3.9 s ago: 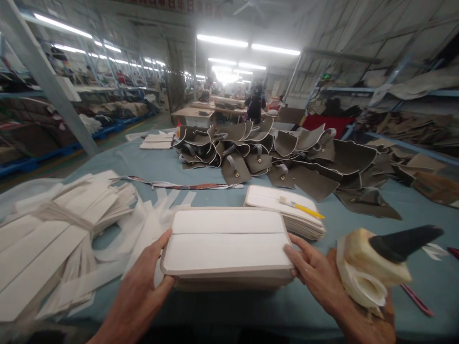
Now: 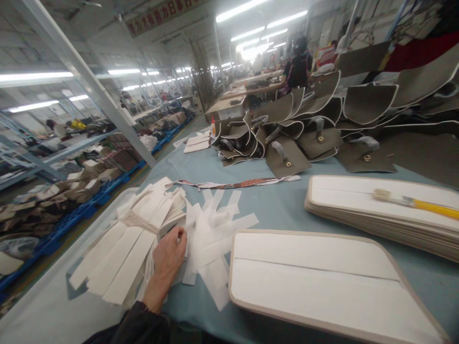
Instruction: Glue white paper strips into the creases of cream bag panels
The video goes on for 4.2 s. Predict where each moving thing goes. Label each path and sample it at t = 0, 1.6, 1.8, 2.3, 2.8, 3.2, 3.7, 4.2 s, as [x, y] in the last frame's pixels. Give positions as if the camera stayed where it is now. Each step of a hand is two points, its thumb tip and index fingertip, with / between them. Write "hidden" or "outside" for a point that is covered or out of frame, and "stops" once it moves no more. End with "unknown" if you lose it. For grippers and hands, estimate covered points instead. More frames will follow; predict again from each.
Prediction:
white paper strip: hidden [152, 334] outside [264, 331] [263, 278] [264, 273] [272, 273] [278, 274]
left hand: [183, 233]/[184, 234] [130, 338]/outside outside [231, 333]/outside [211, 288]/[216, 286] [214, 284]/[217, 282] [245, 318]/[237, 270] [260, 329]/[244, 267]

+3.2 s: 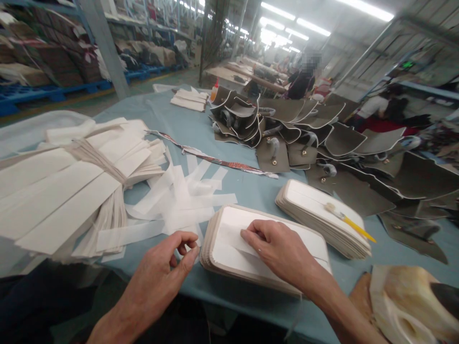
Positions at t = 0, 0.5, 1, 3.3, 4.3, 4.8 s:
white paper strip: [244, 244] [251, 245] [257, 247] [281, 248] [275, 244] [275, 244]
left hand: [198, 247]/[195, 246] [221, 279]/[225, 237] [230, 287]/[232, 236] unknown
right hand: [247, 231]/[251, 247] [246, 229]/[250, 245] [252, 232]/[255, 244] [340, 265]/[334, 238] [290, 282]/[309, 255] [292, 285]/[310, 254]

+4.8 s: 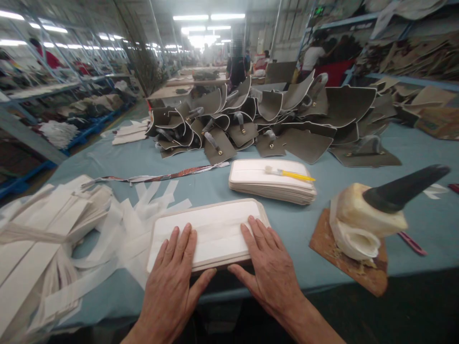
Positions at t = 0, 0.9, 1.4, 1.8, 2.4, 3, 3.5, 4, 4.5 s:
left hand: [211, 270]/[196, 231] [201, 272]/[184, 237] [193, 273]/[183, 233] [197, 268]/[188, 233] [192, 268]/[194, 236] [190, 266]/[195, 235] [184, 268]/[184, 236] [194, 283]/[168, 236] [232, 286]/[217, 239]
right hand: [229, 262]/[241, 226] [234, 261]/[240, 229] [234, 260]/[240, 229] [233, 262]/[241, 228] [183, 280]/[195, 234] [240, 251]/[255, 217] [224, 266]/[230, 228] [231, 266]/[239, 227] [237, 263]/[240, 228]

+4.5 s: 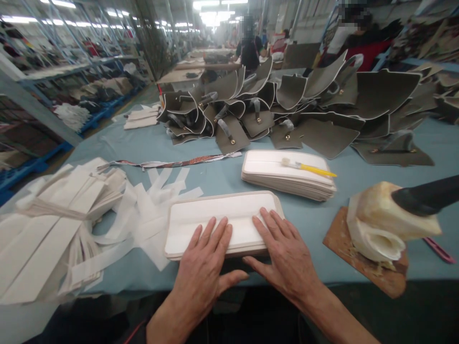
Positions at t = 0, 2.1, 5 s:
stack of cream bag panels: [224, 226] [222, 225] [240, 211]
white paper strip: [224, 221] [223, 222] [244, 207]
right hand: [248, 251]/[253, 219] [279, 207]/[268, 200] [273, 208]/[267, 201]

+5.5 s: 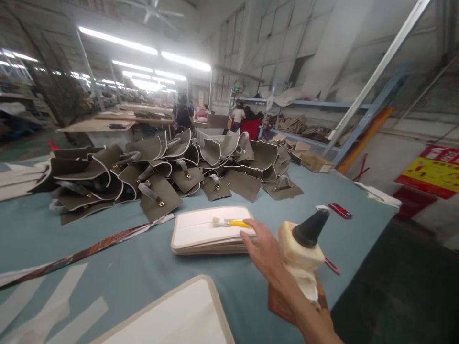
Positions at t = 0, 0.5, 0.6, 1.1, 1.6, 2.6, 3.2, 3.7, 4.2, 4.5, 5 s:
yellow-handled glue brush: [235, 223] [234, 225] [233, 224] [236, 225] [234, 212] [330, 248] [334, 285] [344, 284] [363, 290] [317, 259] [221, 215]
right hand: [245, 234]/[242, 224] [242, 226]/[240, 224] [241, 225]/[239, 224] [246, 224]/[244, 226] [237, 203]/[240, 209] [340, 238]/[329, 247] [330, 271]/[328, 286] [332, 274]/[332, 286] [357, 275]/[358, 290] [332, 247]/[319, 257] [223, 202]/[222, 212]

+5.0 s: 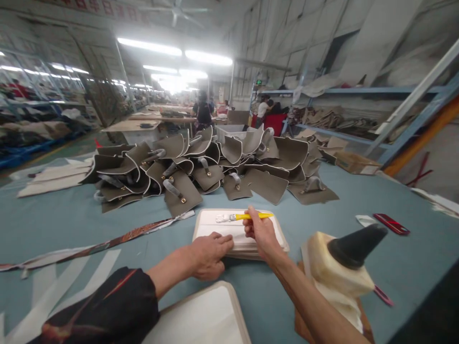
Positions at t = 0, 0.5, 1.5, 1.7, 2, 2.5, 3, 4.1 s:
yellow-handled glue brush: [244, 217] [220, 214] [272, 216] [286, 216] [296, 217] [372, 272] [344, 288] [259, 226]
left hand: [218, 268]/[235, 249] [219, 271]/[240, 245] [215, 267]/[234, 242] [214, 265]/[234, 242] [215, 263]/[234, 241] [227, 248]/[235, 242] [227, 240]/[228, 246] unknown
right hand: [247, 204]/[245, 214] [215, 206]/[218, 217] [269, 208]/[270, 217] [284, 209]/[283, 218] [294, 211]/[295, 221] [389, 262]/[362, 265] [361, 279]/[337, 280] [269, 222]/[267, 234]

